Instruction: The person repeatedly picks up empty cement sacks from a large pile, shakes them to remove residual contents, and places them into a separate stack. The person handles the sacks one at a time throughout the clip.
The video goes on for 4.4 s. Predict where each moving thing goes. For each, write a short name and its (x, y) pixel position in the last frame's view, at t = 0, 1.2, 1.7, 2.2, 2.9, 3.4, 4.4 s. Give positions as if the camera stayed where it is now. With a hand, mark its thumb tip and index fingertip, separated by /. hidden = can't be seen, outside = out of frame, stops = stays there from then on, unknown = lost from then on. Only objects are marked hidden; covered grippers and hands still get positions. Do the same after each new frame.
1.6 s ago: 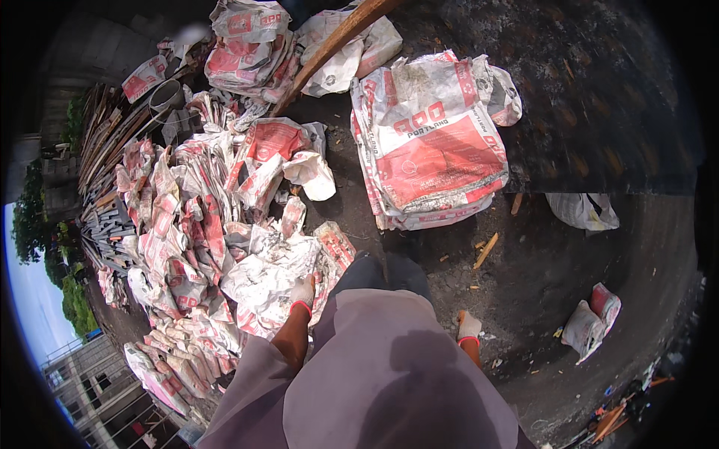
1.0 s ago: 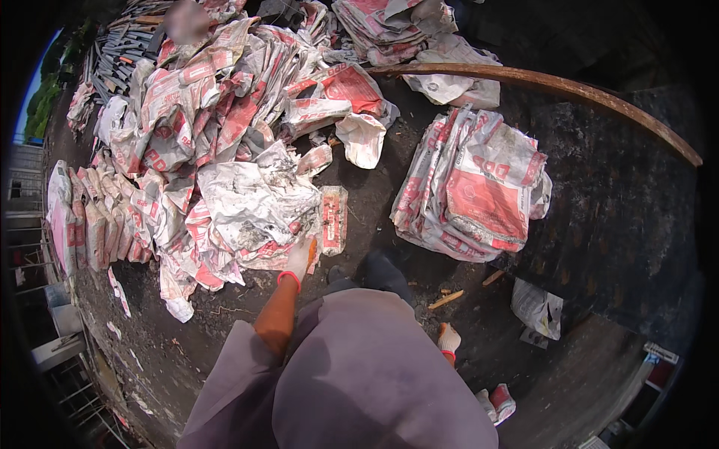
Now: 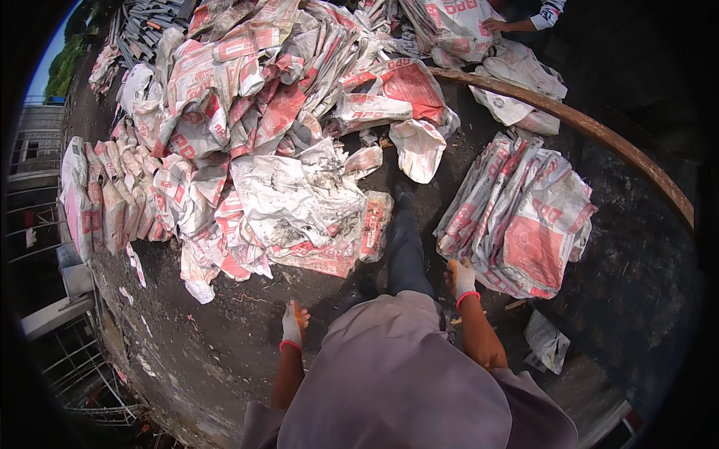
white cement sack with faded red print: (417, 149) (430, 142) (420, 119) (465, 188) (481, 241) (517, 261) (527, 261)
left hand: (290, 302)/(297, 304) (319, 273)/(315, 276) (320, 213)/(307, 198) (340, 149)/(334, 159) (352, 174)/(338, 173) (505, 229)/(501, 201) (473, 276)/(479, 235)
right hand: (451, 263)/(456, 259) (440, 116)/(443, 112) (501, 143)/(502, 117) (566, 231)/(571, 200) (571, 254)/(571, 244) (558, 254)/(578, 232) (487, 267)/(490, 246)

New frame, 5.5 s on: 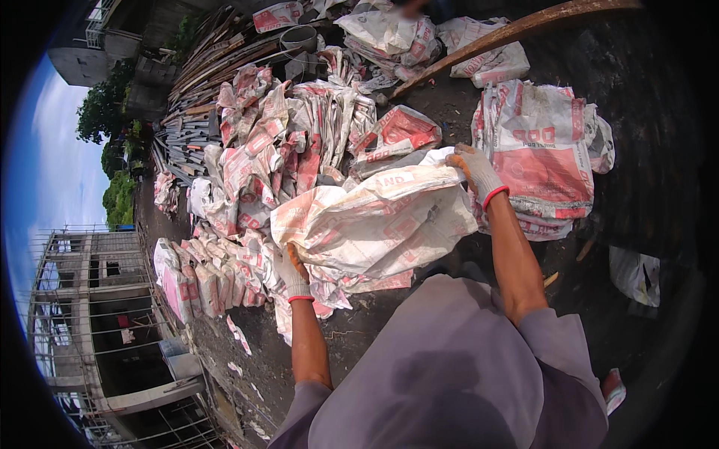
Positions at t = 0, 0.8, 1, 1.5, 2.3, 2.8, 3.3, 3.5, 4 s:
white cement sack with faded red print: (376, 219) (416, 138) (452, 119) (546, 169) (549, 177) (544, 179) (588, 169) (618, 160) (558, 142)
left hand: (287, 247)/(277, 240) (337, 184)/(350, 188) (363, 181)/(376, 184) (466, 231)/(457, 228) (496, 121)/(475, 100) (495, 128)/(490, 134) (605, 163)/(601, 162) (623, 156)/(620, 155) (528, 200)/(534, 203)
right hand: (446, 155)/(444, 152) (500, 40)/(506, 37) (593, 46)/(603, 32) (629, 201)/(629, 202) (613, 258)/(613, 258) (579, 251)/(576, 266) (579, 231)/(575, 218) (630, 233)/(624, 212) (600, 180)/(612, 187)

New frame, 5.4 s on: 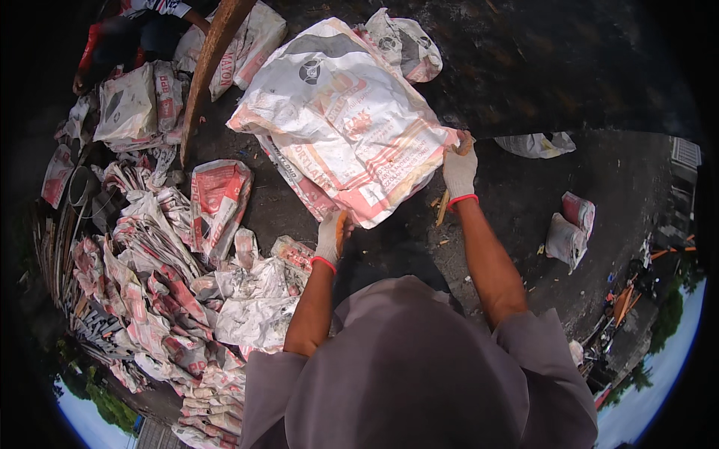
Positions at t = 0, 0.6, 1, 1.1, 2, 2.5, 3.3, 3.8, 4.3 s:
left hand: (344, 210)/(346, 215) (327, 218)/(306, 212) (312, 134)/(285, 112) (316, 137)/(290, 115) (338, 187)/(322, 185) (392, 142)/(373, 107) (373, 337)/(372, 340) (331, 345)/(333, 339) (363, 340)/(369, 342)
right hand: (445, 146)/(461, 128) (445, 159)/(469, 137) (379, 198)/(398, 166) (381, 202)/(398, 173) (392, 165)/(409, 137) (406, 187)/(416, 158) (451, 192)/(459, 180) (456, 244)/(465, 226) (399, 231)/(397, 222)

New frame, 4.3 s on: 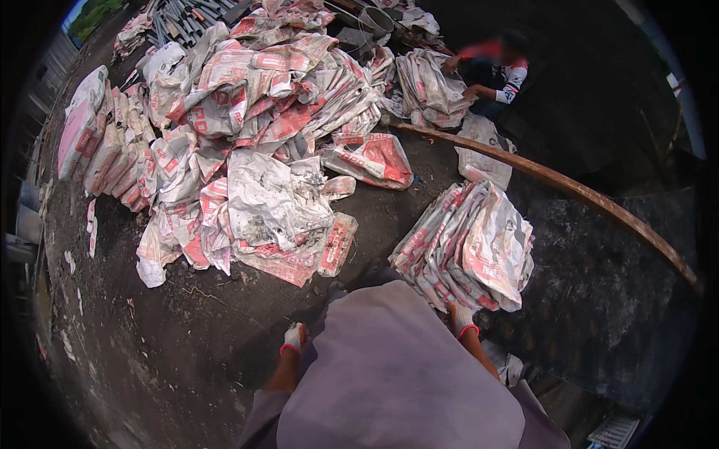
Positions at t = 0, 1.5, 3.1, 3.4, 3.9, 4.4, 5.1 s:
red and white APO cement sack: (371, 161) (371, 161) (411, 122) (451, 116) (485, 138) (533, 182) (547, 261)
left hand: (302, 322)/(302, 328) (333, 177)/(326, 178) (427, 91)/(421, 85) (468, 70)/(466, 72) (501, 55)/(506, 60) (581, 91)/(583, 102) (549, 189)/(546, 192)
right hand: (447, 305)/(446, 303) (448, 309)/(452, 314) (424, 273)/(431, 276) (407, 218)/(423, 217) (447, 225)/(455, 228) (542, 280)/(546, 284) (510, 332)/(517, 340)

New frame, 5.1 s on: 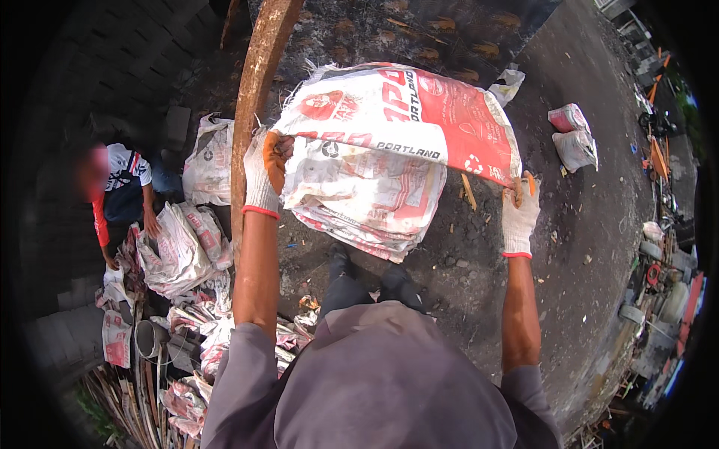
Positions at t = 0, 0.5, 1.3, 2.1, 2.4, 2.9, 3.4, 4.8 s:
red and white APO cement sack: (399, 121) (369, 168) (368, 174) (370, 175) (360, 176) stops
left hand: (274, 135)/(278, 133) (285, 196)/(282, 196) (277, 199)/(254, 197) (331, 231)/(314, 217) (320, 258)/(308, 258) (340, 337)/(332, 343) (397, 362)/(391, 361) (511, 339)/(511, 341)
right hand: (508, 191)/(517, 177) (430, 236)/(440, 221) (405, 257)/(414, 242) (422, 232)/(429, 216) (444, 245)/(452, 233) (469, 278)/(471, 283) (469, 249)/(471, 240) (480, 214)/(478, 209)

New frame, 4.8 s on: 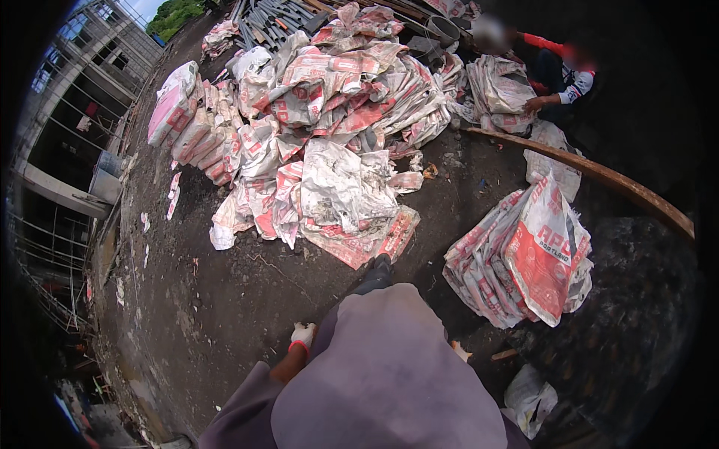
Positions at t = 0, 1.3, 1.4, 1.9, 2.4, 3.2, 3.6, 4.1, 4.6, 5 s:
dirt-stained crumpled white cement sack: (346, 189) (346, 189) (346, 189) (346, 189) (346, 189) (346, 189) (342, 186) (339, 172) (380, 189) (406, 223)
left hand: (311, 324)/(303, 325) (280, 315)/(287, 319) (277, 313)/(287, 318) (284, 329)/(289, 334) (267, 261)/(271, 265) (306, 163)/(306, 166) (314, 167)/(313, 169) (341, 157)/(341, 150) (376, 196)/(379, 177) (388, 238)/(399, 217)
right hand: (450, 348)/(454, 348) (430, 310)/(432, 308) (423, 297)/(425, 293) (407, 260)/(417, 255) (407, 294)/(416, 298) (321, 362)/(332, 377) (307, 368)/(312, 375) (346, 296)/(359, 300) (379, 157)/(398, 162) (425, 204)/(435, 199)

